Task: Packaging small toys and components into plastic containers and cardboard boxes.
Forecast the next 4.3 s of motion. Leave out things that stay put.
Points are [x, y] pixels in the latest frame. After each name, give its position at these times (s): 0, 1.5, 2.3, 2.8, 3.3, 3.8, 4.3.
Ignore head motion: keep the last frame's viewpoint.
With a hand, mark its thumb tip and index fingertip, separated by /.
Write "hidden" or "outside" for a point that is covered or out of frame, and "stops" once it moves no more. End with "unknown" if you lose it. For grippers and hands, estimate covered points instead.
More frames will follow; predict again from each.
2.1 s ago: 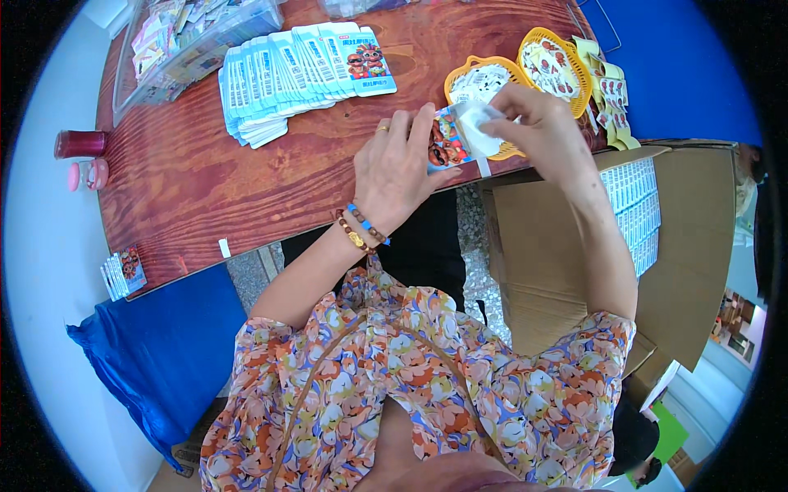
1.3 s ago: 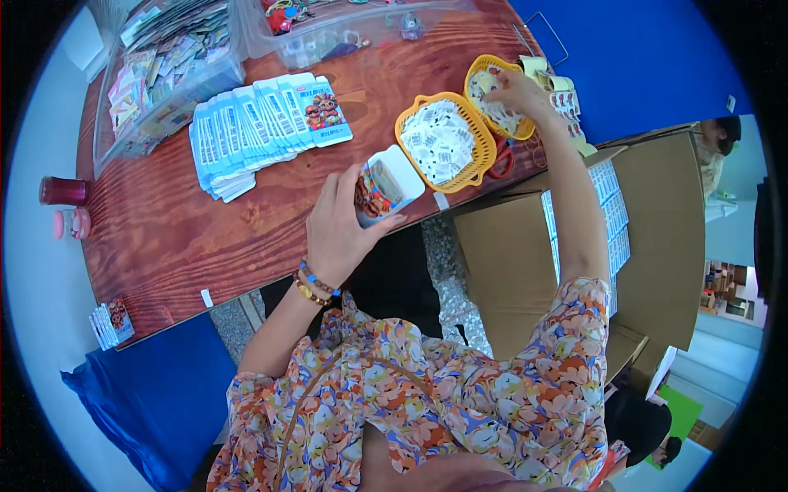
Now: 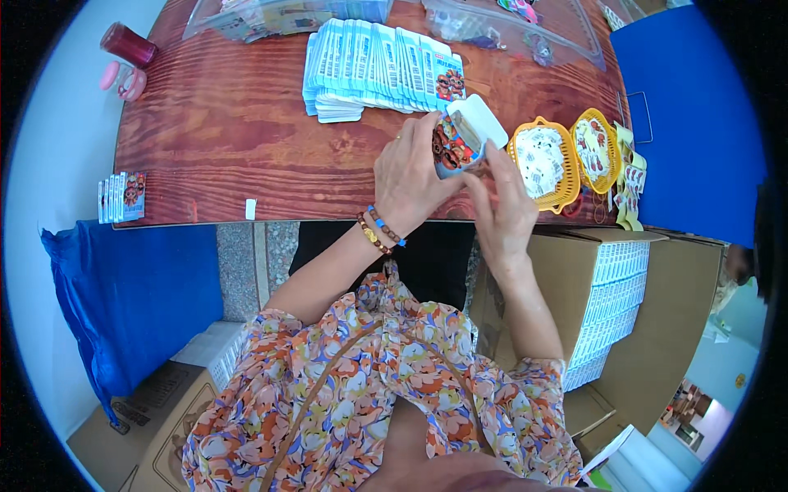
blue cartoon cardboard box: [461, 138] [425, 198] [419, 206] [412, 207] [413, 204] [270, 174] [142, 177]
left hand: [471, 173]/[436, 115] [427, 206]/[429, 167] [418, 207]/[410, 159] [418, 213]/[413, 161] [420, 206]/[422, 161] [323, 172]/[301, 129] [145, 181]/[133, 170]
right hand: [473, 174]/[485, 150] [464, 185]/[449, 164] [456, 188]/[442, 169] [450, 186]/[440, 173] [456, 195]/[449, 157] [449, 172]/[441, 147] [419, 173]/[410, 158]

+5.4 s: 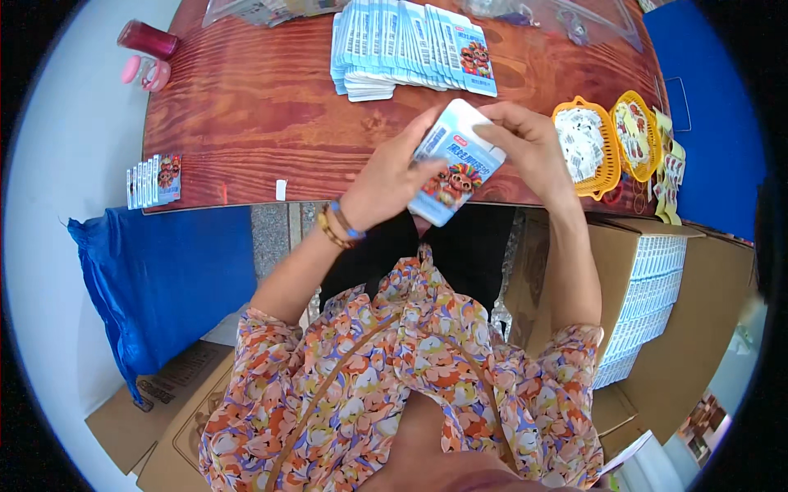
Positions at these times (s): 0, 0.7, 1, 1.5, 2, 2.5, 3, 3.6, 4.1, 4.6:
blue cartoon cardboard box: [453, 165] [445, 143] [440, 163] [448, 180] [444, 188] [446, 178] [443, 81] [290, 77] [306, 67] [356, 53]
white and purple card packet: hidden hidden hidden hidden hidden hidden hidden hidden outside [384, 3]
left hand: [451, 171]/[450, 123] [450, 158]/[421, 96] [436, 171]/[425, 116] [442, 186]/[435, 138] [441, 192]/[424, 133] [446, 186]/[441, 134] [369, 103]/[348, 67] [336, 86]/[286, 63] [345, 82]/[292, 60] [392, 75]/[332, 31]
right hand: [483, 126]/[477, 108] [472, 142]/[486, 113] [474, 151]/[474, 129] [482, 136]/[474, 134] [474, 153]/[461, 140] [480, 163]/[469, 132] [461, 63]/[452, 51] outside outside [434, 1]/outside

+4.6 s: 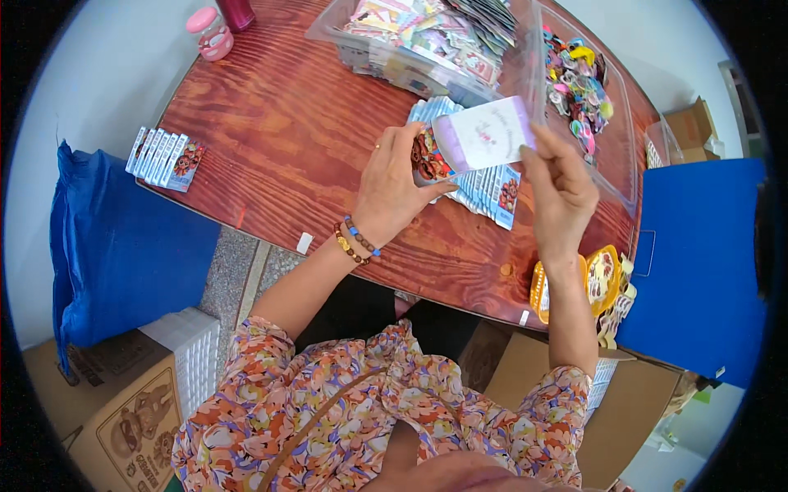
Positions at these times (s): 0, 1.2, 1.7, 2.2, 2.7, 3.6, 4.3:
blue cartoon cardboard box: [433, 156] [493, 290] [495, 286] [504, 248] [494, 260] [487, 279] [489, 284]
white and purple card packet: [486, 135] [501, 292] [503, 288] [509, 247] [504, 257] [494, 275] [496, 281]
round blue toy: hidden [573, 131] [572, 125] [570, 168] [512, 247] hidden hidden
left hand: [450, 187]/[423, 125] [476, 318]/[505, 255] [479, 312]/[506, 248] [498, 278]/[492, 217] [489, 286]/[490, 228] [479, 306]/[487, 253] [480, 312]/[490, 256]
right hand: [523, 157]/[530, 127] [574, 135]/[576, 125] [576, 125]/[575, 121] [580, 167]/[571, 148] [524, 254]/[521, 238] [547, 274]/[553, 276] [556, 281]/[557, 281]

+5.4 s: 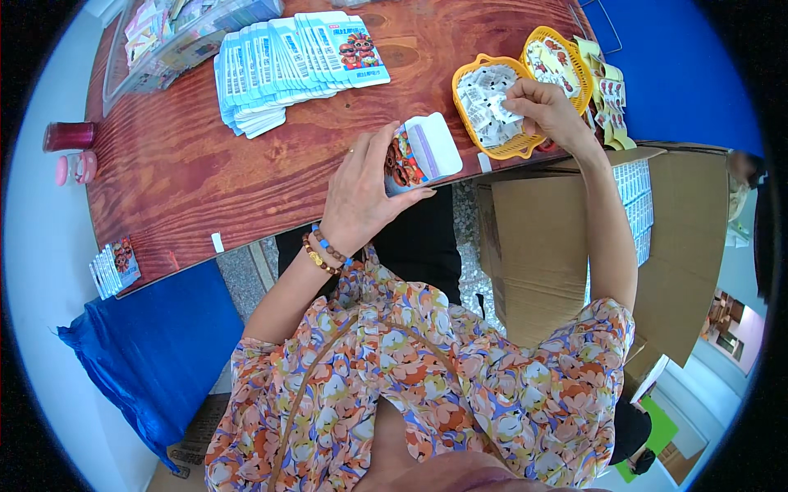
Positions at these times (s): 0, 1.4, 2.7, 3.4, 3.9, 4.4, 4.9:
blue cartoon cardboard box: [415, 156] [411, 140] [358, 134] [346, 146] [327, 188] [314, 202] [320, 200]
white and purple card packet: [422, 149] [414, 134] [383, 112] [367, 108] hidden hidden hidden
left hand: [426, 193]/[395, 124] [420, 175]/[383, 115] [398, 155]/[349, 105] [360, 157]/[330, 112] [343, 187]/[332, 147] [341, 197]/[322, 158] [340, 197]/[312, 149]
right hand: [504, 102]/[506, 106] [553, 64]/[552, 59] [404, 124]/[393, 104] [398, 130]/[387, 102] [378, 158]/[359, 135] [362, 154]/[350, 146] [369, 159]/[350, 149]

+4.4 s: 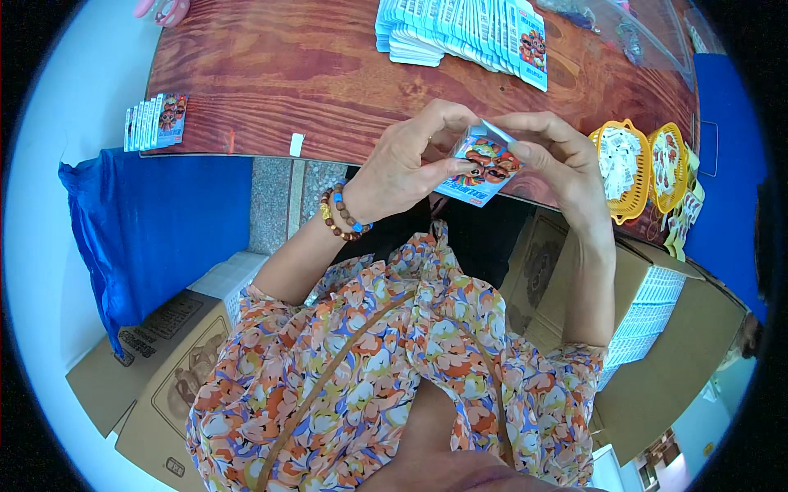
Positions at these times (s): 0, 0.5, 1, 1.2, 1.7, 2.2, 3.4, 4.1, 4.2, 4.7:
blue cartoon cardboard box: [480, 165] [478, 166] [475, 174] [472, 173] [474, 166] [455, 158] [181, 115] stops
blue cartoon cardboard box: [532, 48] [532, 48] [532, 48] [532, 48] [532, 48] [532, 48] [529, 53] [448, 141] [455, 141] [449, 101]
left hand: [469, 169]/[473, 123] [464, 168]/[464, 109] [463, 175]/[479, 108] [462, 174]/[475, 111] [461, 164]/[473, 121] [445, 156]/[454, 122] [178, 115]/[153, 98] [426, 131]/[439, 97] [443, 137]/[442, 92] [454, 141]/[428, 71]
right hand: [518, 144]/[507, 130] [511, 151]/[497, 130] [512, 154]/[500, 137] [507, 152]/[495, 135] [505, 161]/[498, 127] [491, 147]/[481, 125] [526, 94]/[530, 66] [507, 116]/[509, 94] [496, 107]/[490, 96] [510, 104]/[508, 88]

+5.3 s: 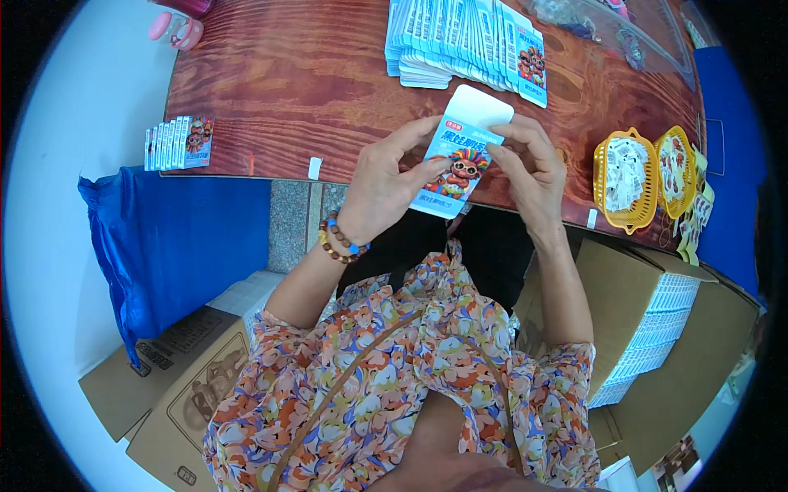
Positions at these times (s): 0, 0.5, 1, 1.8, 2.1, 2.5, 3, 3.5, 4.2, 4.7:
blue cartoon cardboard box: [458, 157] [461, 172] [459, 191] [457, 191] [460, 192] [464, 192] [399, 97] [370, 59] [352, 35] [435, 34]
pink cartoon card packet: hidden hidden hidden hidden hidden hidden hidden hidden outside [460, 38]
left hand: [448, 162]/[440, 122] [451, 181]/[456, 127] [455, 193]/[458, 140] [462, 195]/[468, 135] [461, 192]/[462, 138] [465, 189]/[472, 140] [450, 139]/[379, 55] [424, 95]/[375, 37] [414, 66]/[357, 27] [475, 79]/[413, 9]
right hand: [493, 149]/[492, 129] [499, 156]/[496, 136] [501, 158]/[486, 141] [505, 170]/[486, 142] [502, 173]/[495, 146] [495, 172]/[482, 145] [427, 103]/[410, 107] outside outside [520, 58]/[497, 25]

